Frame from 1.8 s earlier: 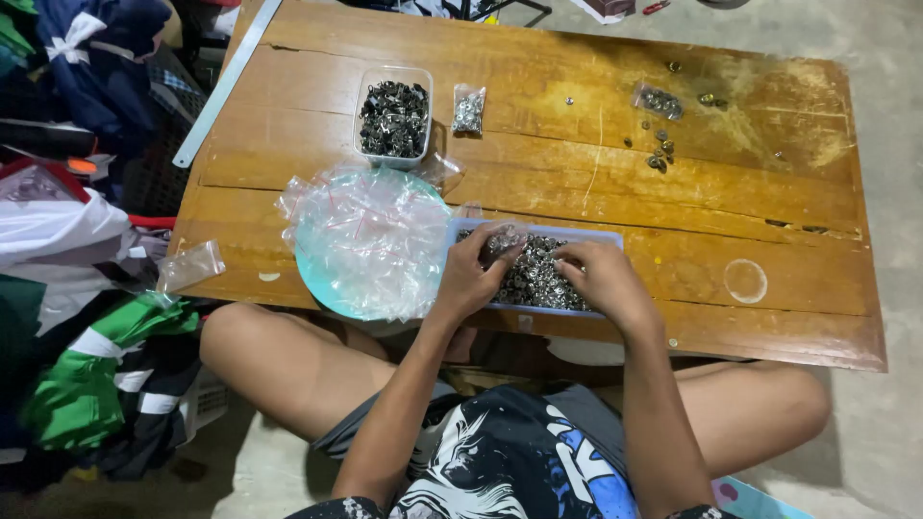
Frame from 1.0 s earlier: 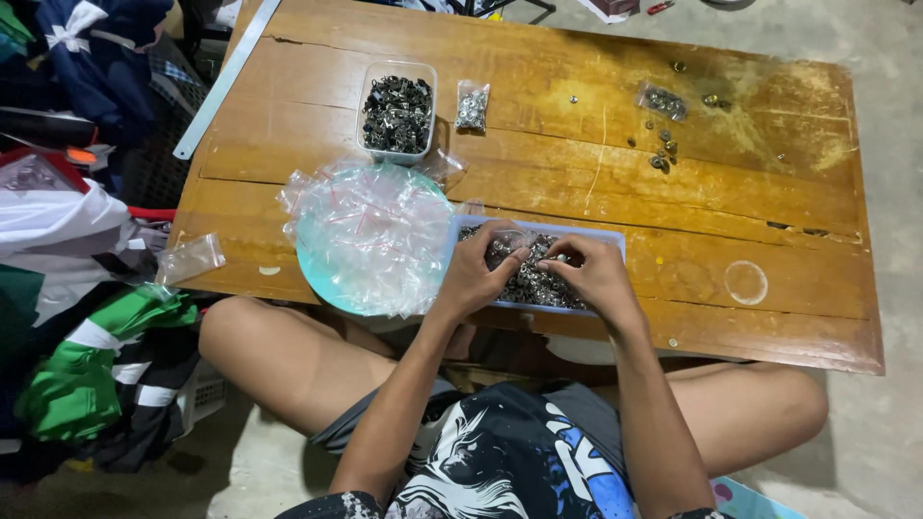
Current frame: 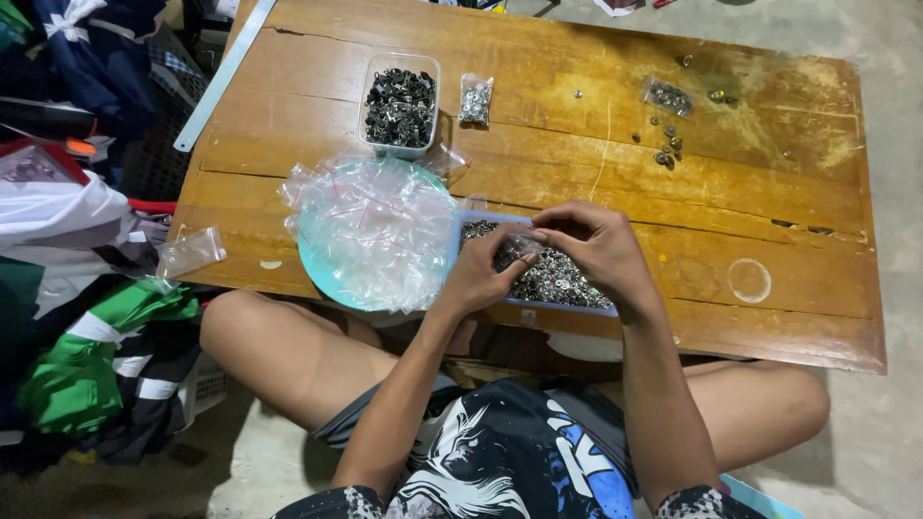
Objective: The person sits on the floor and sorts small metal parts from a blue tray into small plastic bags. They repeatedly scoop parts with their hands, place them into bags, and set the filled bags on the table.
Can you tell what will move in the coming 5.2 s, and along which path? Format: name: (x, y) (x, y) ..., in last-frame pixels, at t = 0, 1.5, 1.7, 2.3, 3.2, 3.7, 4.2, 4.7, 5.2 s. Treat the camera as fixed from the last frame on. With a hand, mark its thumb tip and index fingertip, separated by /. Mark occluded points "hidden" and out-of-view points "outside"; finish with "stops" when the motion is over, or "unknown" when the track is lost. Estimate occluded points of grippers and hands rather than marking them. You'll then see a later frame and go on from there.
small clear zip bag of metal parts: (516, 248) (508, 243) (509, 242) (517, 246) (505, 233) (504, 236) (509, 242) stops
left hand: (540, 260)/(538, 231) (533, 246)/(529, 236) (530, 244)/(526, 240) (539, 263)/(536, 237) (528, 237)/(524, 223) (530, 241)/(528, 220) (535, 246)/(531, 229) (526, 256)/(531, 246) (535, 246)/(530, 232)
right hand: (534, 237)/(533, 218) (544, 267)/(540, 249) (554, 262)/(543, 250) (545, 244)/(533, 225) (558, 251)/(552, 238) (547, 266)/(541, 253) (562, 243)/(552, 227) (523, 236)/(512, 228) (544, 259)/(538, 246)

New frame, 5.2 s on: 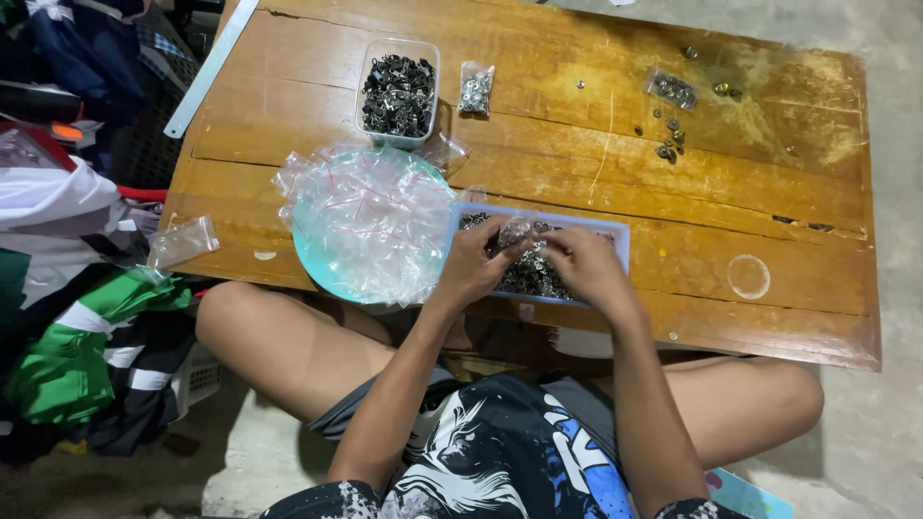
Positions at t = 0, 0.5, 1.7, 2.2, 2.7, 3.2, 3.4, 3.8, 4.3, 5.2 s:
left hand: (536, 240)/(531, 226) (525, 230)/(523, 223) (531, 259)/(524, 246) (534, 248)/(532, 226) (531, 238)/(524, 216) (531, 241)/(526, 227) (535, 245)/(534, 232) (525, 252)/(530, 233) (531, 247)/(532, 221) (533, 242)/(532, 227)
right hand: (544, 254)/(538, 240) (545, 256)/(535, 245) (533, 243)/(512, 229) (572, 246)/(560, 230) (540, 274)/(531, 258) (554, 250)/(544, 234) (555, 231)/(545, 216) (535, 229)/(516, 218) (576, 262)/(561, 249) (560, 235)/(550, 220)

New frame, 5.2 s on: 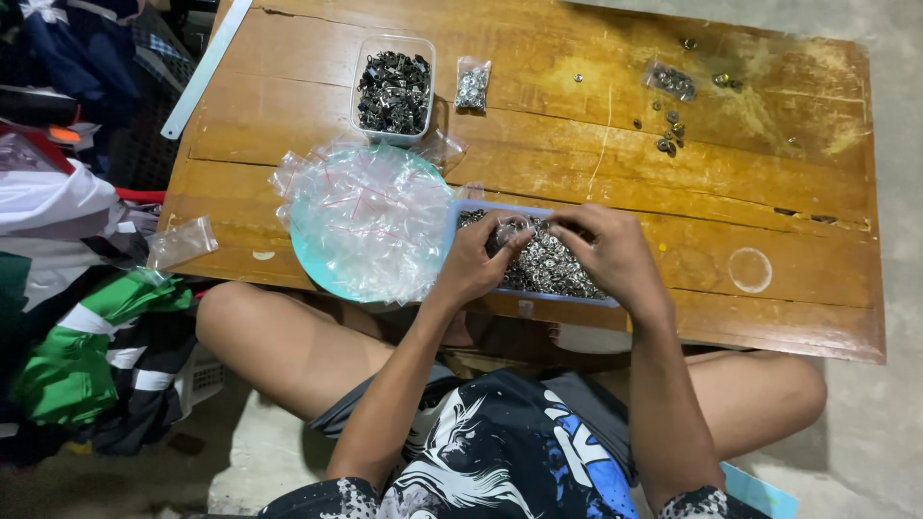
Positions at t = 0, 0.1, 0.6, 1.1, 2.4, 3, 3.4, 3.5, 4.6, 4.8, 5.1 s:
small clear zip bag of metal parts: (509, 232) (512, 234) (506, 240) (511, 227) (503, 244) (516, 251) (531, 246) (530, 247) (536, 257) (532, 240) (534, 142)
left hand: (530, 239)/(529, 223) (535, 243)/(535, 224) (528, 242)/(531, 225) (533, 235)/(526, 219) (525, 240)/(526, 223) (534, 241)/(536, 239) (535, 236)/(539, 229) (534, 234)/(539, 228) (526, 236)/(544, 227) (536, 252)/(540, 221) (517, 235)/(507, 187)
right hand: (557, 231)/(547, 216) (550, 226)/(540, 209) (556, 219)/(537, 201) (540, 268)/(528, 249) (567, 261)/(557, 249) (534, 238)/(533, 231) (538, 234)/(538, 229) (542, 235)/(539, 233) (544, 243)/(545, 238) (547, 236)/(549, 233) (558, 154)/(558, 153)

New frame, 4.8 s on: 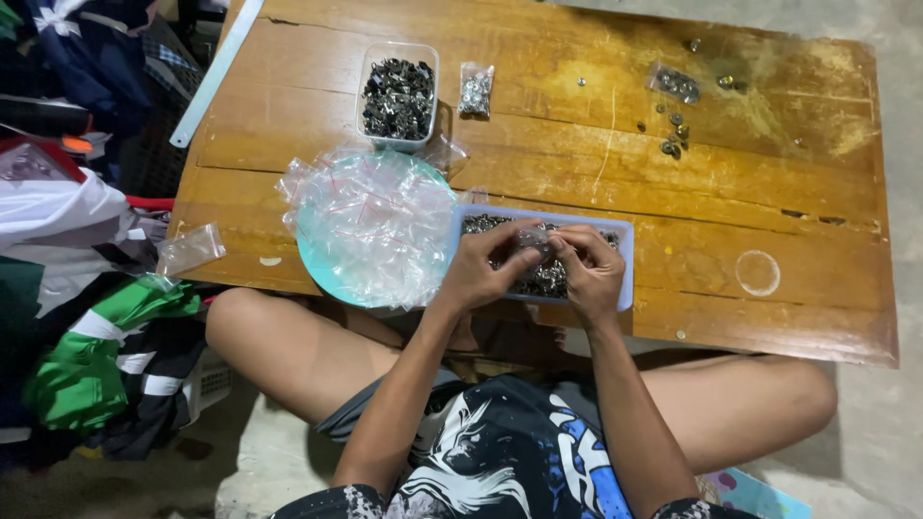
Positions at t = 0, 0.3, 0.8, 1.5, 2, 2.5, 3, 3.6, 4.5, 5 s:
small clear zip bag of metal parts: (534, 242) (534, 152) (537, 104) (508, 108) stops
small clear zip bag: hidden hidden hidden hidden hidden (391, 238) (526, 237) (530, 232) (527, 262) (532, 261)
left hand: (540, 254)/(544, 224) (521, 238)/(510, 190) (541, 271)/(546, 233) (531, 273)/(544, 256) (423, 224)/(397, 200) (415, 222)/(407, 223) (529, 247)/(526, 244) (542, 269)/(542, 245) (530, 289)/(547, 247) (537, 276)/(546, 239)
right hand: (551, 239)/(552, 236) (561, 156)/(561, 155) (551, 92)/(552, 91) (560, 124)/(560, 96) (593, 251)/(587, 239) (583, 257)/(573, 247) (549, 256)/(536, 252) (547, 251)/(548, 257) (541, 269)/(537, 257) (547, 259)/(549, 252)

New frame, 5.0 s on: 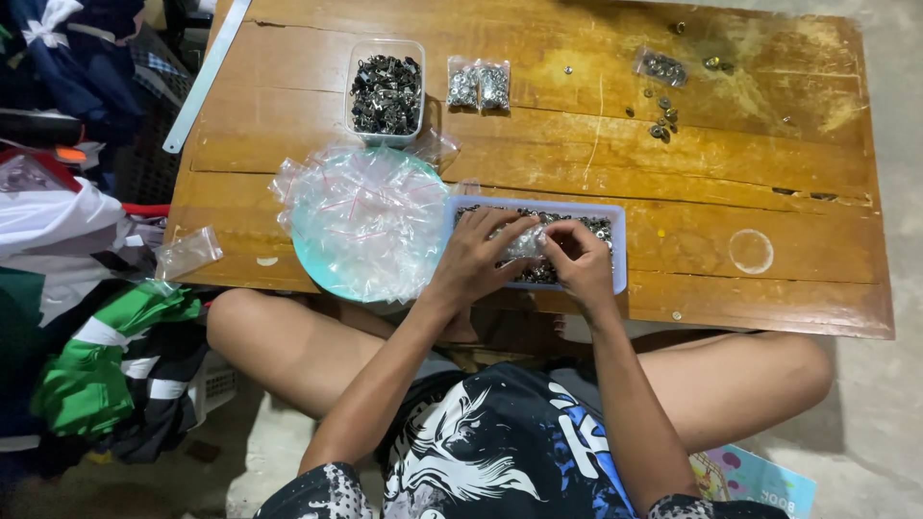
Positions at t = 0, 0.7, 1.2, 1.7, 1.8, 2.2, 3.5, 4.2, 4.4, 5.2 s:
small clear zip bag: (526, 242) (510, 232) (507, 229) (511, 236) (511, 237) (515, 242) (472, 199) (514, 227) (518, 231) (504, 224)
left hand: (532, 256)/(539, 218) (526, 245)/(525, 210) (522, 243)/(517, 197) (523, 251)/(525, 210) (526, 252)/(526, 211) (528, 257)/(526, 218) (493, 201)/(474, 171) (532, 240)/(526, 201) (537, 248)/(532, 204) (529, 236)/(519, 196)
right hand: (542, 240)/(543, 232) (559, 229)/(557, 217) (536, 242)/(531, 228) (556, 244)/(550, 226) (559, 245)/(552, 228) (538, 239)/(531, 223) (496, 280)/(489, 265) (549, 222)/(546, 207) (539, 226)/(538, 218) (560, 249)/(552, 234)

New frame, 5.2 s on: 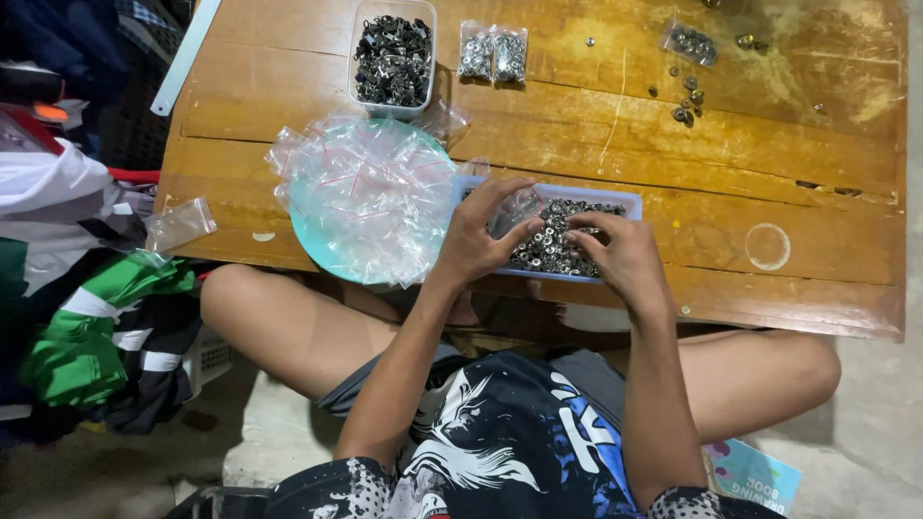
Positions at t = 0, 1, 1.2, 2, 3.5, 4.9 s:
small clear zip bag: (516, 211) (526, 222) (533, 225) (521, 215) (530, 219) (515, 217)
left hand: (542, 225)/(534, 182) (550, 240)/(548, 194) (552, 246)/(553, 198) (547, 235)/(541, 183) (550, 236)/(544, 190) (537, 227)/(534, 192)
right hand: (571, 237)/(564, 221) (572, 214)/(580, 195) (555, 218)/(570, 193) (545, 251)/(536, 237) (570, 225)/(565, 215) (583, 203)/(574, 195)

